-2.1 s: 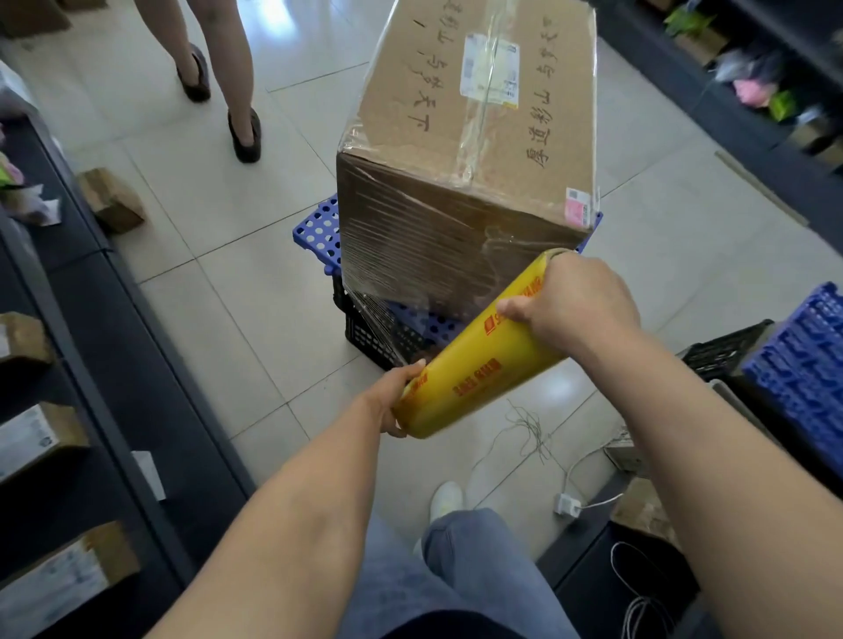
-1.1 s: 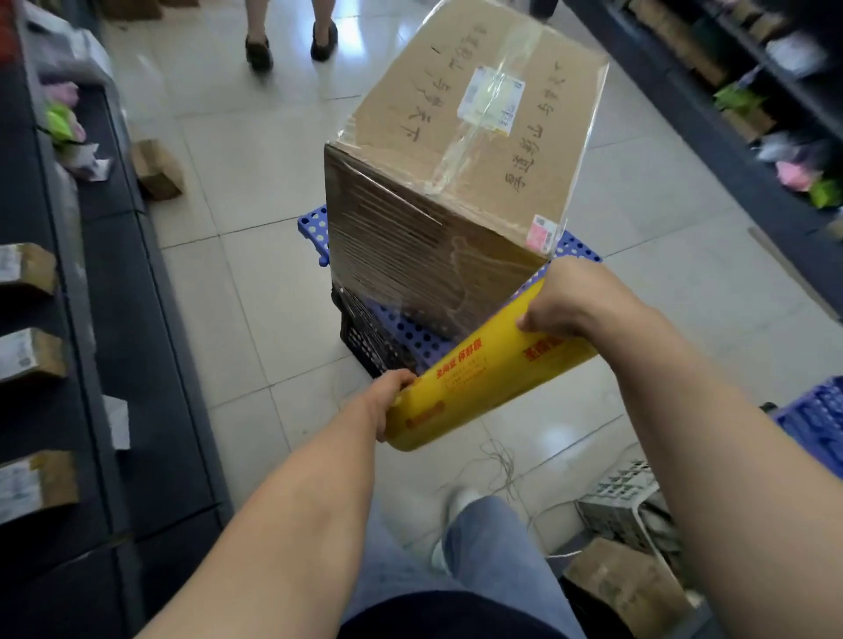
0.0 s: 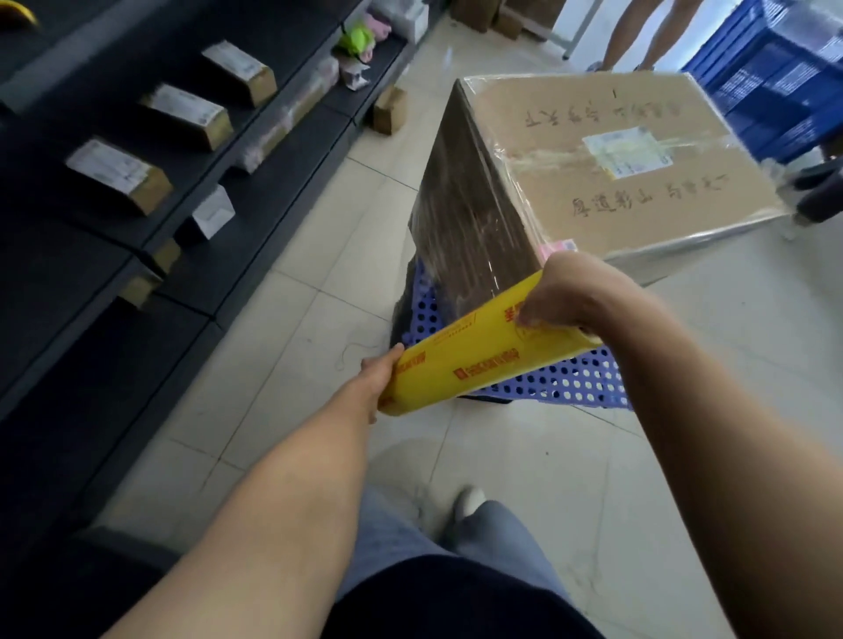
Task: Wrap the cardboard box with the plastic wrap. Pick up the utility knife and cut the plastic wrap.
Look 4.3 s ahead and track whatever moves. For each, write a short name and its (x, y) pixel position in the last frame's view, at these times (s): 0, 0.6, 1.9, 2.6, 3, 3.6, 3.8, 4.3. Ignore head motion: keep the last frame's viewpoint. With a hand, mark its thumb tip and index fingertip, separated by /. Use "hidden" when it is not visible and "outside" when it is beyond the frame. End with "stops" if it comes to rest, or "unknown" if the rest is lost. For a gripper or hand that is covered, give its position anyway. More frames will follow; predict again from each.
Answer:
yellow plastic wrap roll: (485, 349) (529, 384) (639, 361) (661, 356) (665, 358) (715, 388) (732, 407) (755, 388)
left hand: (404, 341)/(381, 361) (440, 390)/(427, 406) (548, 372)/(547, 378) (581, 377)/(566, 369) (601, 370)/(576, 351) (596, 380)/(570, 364) (596, 364)/(577, 351) (660, 328)/(634, 310)
right hand: (523, 312)/(541, 302) (568, 315)/(582, 297) (658, 324)/(685, 324) (696, 341)/(702, 331) (692, 330)/(691, 318) (691, 339)/(689, 327) (710, 321)/(698, 278) (721, 291)/(702, 247)

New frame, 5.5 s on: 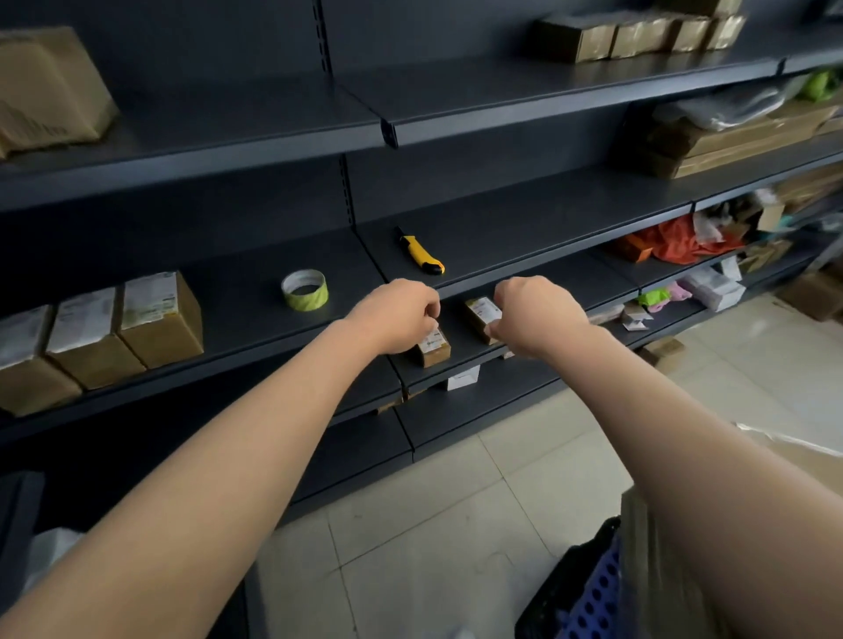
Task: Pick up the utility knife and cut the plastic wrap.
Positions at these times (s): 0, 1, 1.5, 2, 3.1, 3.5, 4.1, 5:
yellow and black utility knife: (420, 253) (418, 246) (431, 249) (513, 261) (790, 586) outside outside outside
left hand: (435, 314)/(437, 313) (436, 251)/(418, 258) (434, 259)/(423, 255) (501, 283)/(490, 270) outside/(744, 606) outside outside outside
right hand: (492, 320)/(501, 300) (478, 251)/(482, 249) (478, 256)/(489, 254) (535, 285)/(556, 275) outside outside outside outside

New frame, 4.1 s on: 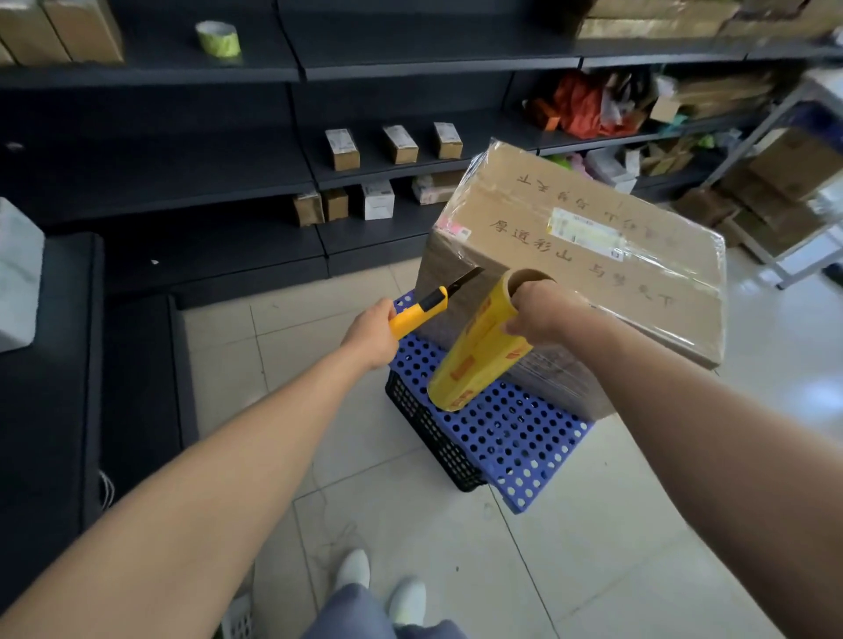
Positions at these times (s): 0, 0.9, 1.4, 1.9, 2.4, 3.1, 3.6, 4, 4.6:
yellow plastic wrap roll: (482, 345) (484, 348) (489, 346) (488, 342) (494, 343) (501, 346) (504, 344) (503, 345) (518, 352)
yellow and black utility knife: (419, 311) (437, 337) (416, 368) (421, 367) (406, 376) (396, 385) (407, 392) (402, 406) (421, 392)
left hand: (390, 340)/(391, 321) (407, 363)/(418, 338) (390, 389)/(399, 371) (397, 383)/(406, 367) (381, 395)/(393, 373) (370, 406)/(378, 391) (385, 412)/(393, 397) (379, 427)/(388, 413) (397, 415)/(403, 399)
right hand: (506, 324)/(522, 330) (523, 327)/(528, 328) (533, 323)/(533, 320) (532, 320)/(531, 324) (511, 313)/(521, 314) (524, 318)/(528, 317) (529, 321)/(532, 320) (523, 325)/(532, 321) (544, 327)/(552, 330)

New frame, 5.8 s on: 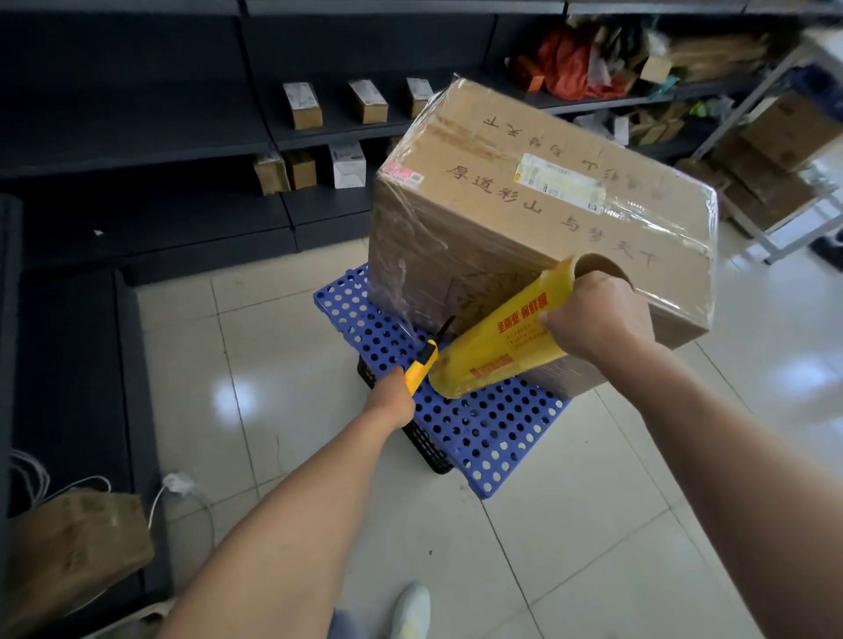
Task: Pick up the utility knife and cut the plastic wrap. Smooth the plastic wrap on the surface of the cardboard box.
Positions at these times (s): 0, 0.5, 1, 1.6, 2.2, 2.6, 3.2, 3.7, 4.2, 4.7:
yellow plastic wrap roll: (516, 335) (536, 346) (581, 389) (565, 373) (557, 376) (551, 390) (554, 383) (579, 367) stops
yellow and black utility knife: (418, 370) (418, 390) (444, 417) (457, 424) (458, 429) stops
left hand: (404, 398)/(399, 379) (397, 411)/(399, 396) (431, 443)/(430, 435) (450, 437)/(444, 433) (438, 420)/(439, 416) (444, 441)/(440, 434) (463, 449)/(458, 448) (438, 359)/(434, 360) (397, 277)/(391, 270) (426, 236)/(429, 242)
right hand: (558, 310)/(567, 317) (577, 322)/(604, 326) (620, 348)/(627, 341) (595, 339)/(616, 341) (593, 320)/(630, 295) (582, 314)/(594, 293) (592, 334)/(594, 314) (547, 304)/(551, 270) (446, 269)/(455, 250) (447, 261)/(457, 251)

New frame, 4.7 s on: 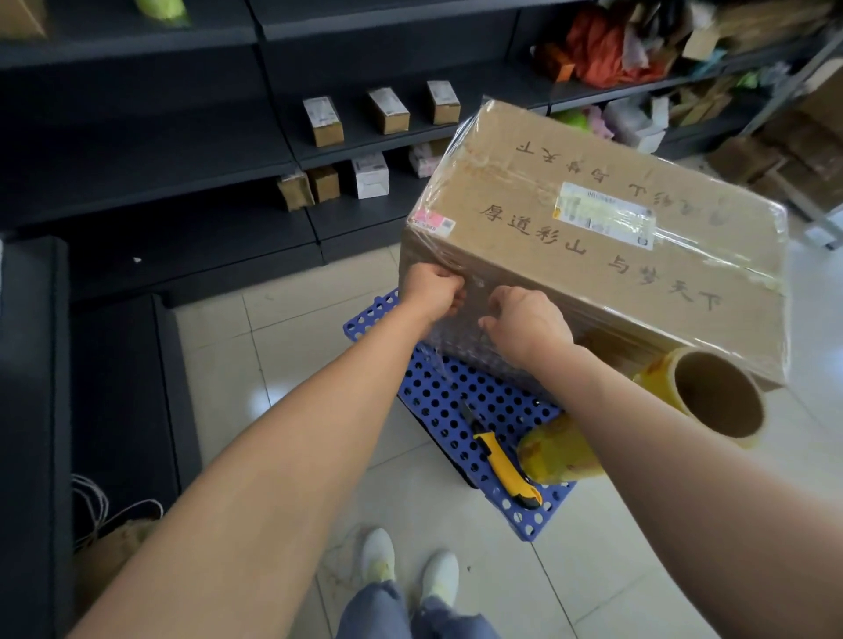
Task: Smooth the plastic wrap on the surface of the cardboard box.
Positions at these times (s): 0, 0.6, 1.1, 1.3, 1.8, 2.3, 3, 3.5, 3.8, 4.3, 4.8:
left hand: (459, 282)/(462, 287) (420, 284)/(441, 281) (415, 312)/(431, 305) (426, 339)/(453, 325) (418, 305)/(442, 301) (405, 309)/(430, 309) (414, 352)/(446, 345) (413, 352)/(440, 345) (395, 327)/(409, 331) (403, 322)/(421, 320) (425, 309)/(435, 301)
right hand: (484, 315)/(493, 301) (487, 320)/(484, 288) (465, 299)/(452, 274) (475, 304)/(464, 285) (462, 339)/(442, 316) (462, 343)/(451, 318) (466, 370)/(461, 341) (463, 366)/(458, 338) (458, 356)/(464, 341) (459, 346)/(468, 335) (453, 310)/(466, 305)

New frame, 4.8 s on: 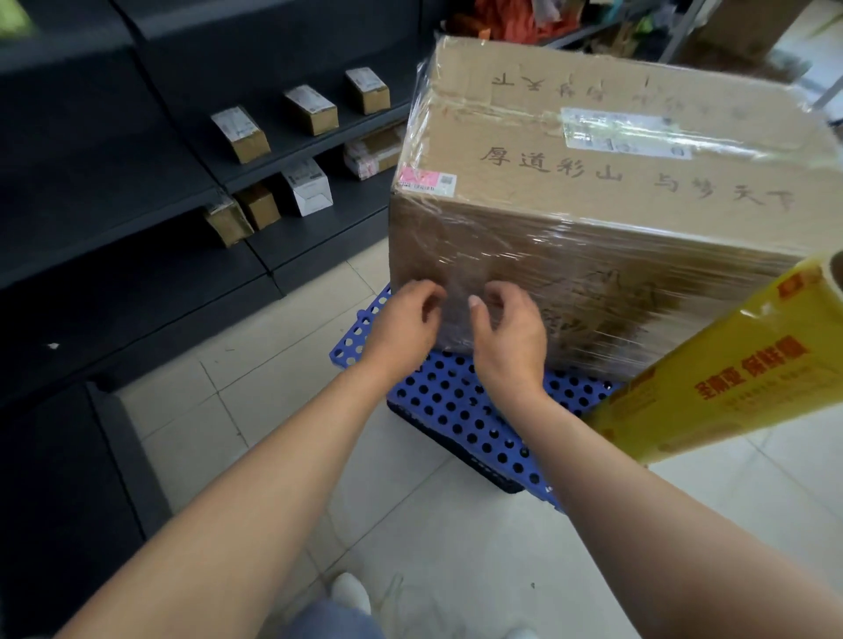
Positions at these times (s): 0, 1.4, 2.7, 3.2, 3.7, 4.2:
left hand: (435, 302)/(443, 290) (445, 326)/(449, 284) (452, 269)/(452, 226) (449, 244)/(443, 184) (451, 309)/(443, 256) (419, 326)/(377, 265)
right hand: (475, 292)/(485, 282) (458, 337)/(466, 300) (469, 275)/(499, 229) (457, 285)/(485, 247) (453, 335)/(461, 297) (447, 338)/(463, 311)

